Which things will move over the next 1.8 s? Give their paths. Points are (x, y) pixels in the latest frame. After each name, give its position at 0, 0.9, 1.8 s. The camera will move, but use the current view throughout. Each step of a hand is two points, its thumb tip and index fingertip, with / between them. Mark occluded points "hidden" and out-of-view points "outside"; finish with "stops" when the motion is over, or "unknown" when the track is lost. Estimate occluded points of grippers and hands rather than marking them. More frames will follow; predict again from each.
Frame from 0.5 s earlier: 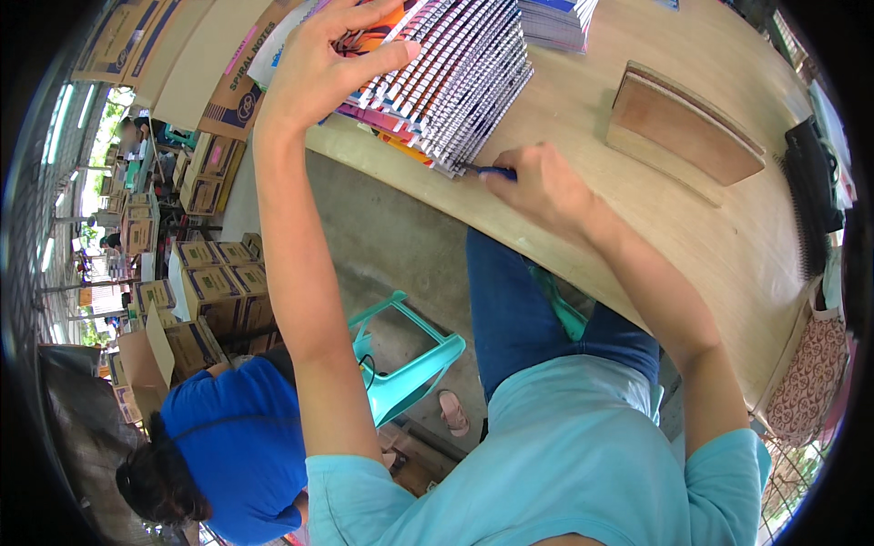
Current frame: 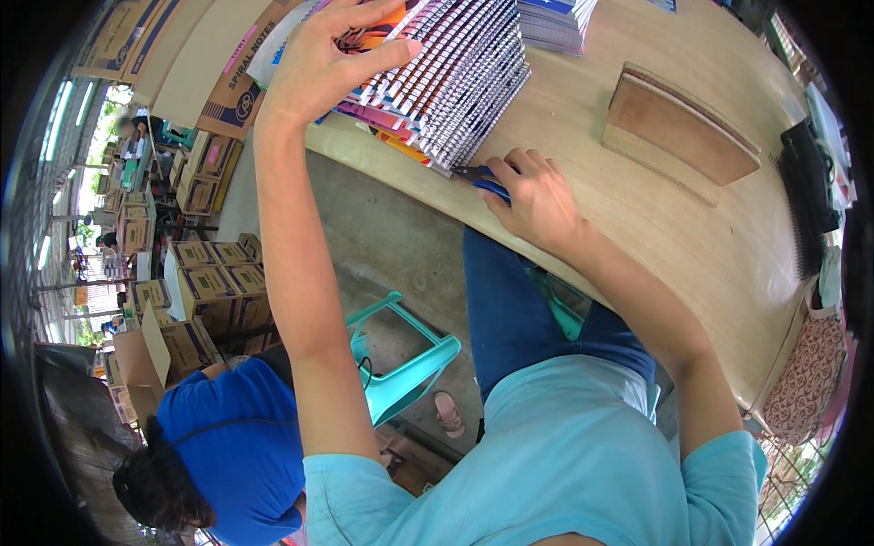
right hand: (486, 191)/(495, 171) (488, 202)/(496, 174) (498, 189)/(514, 176)

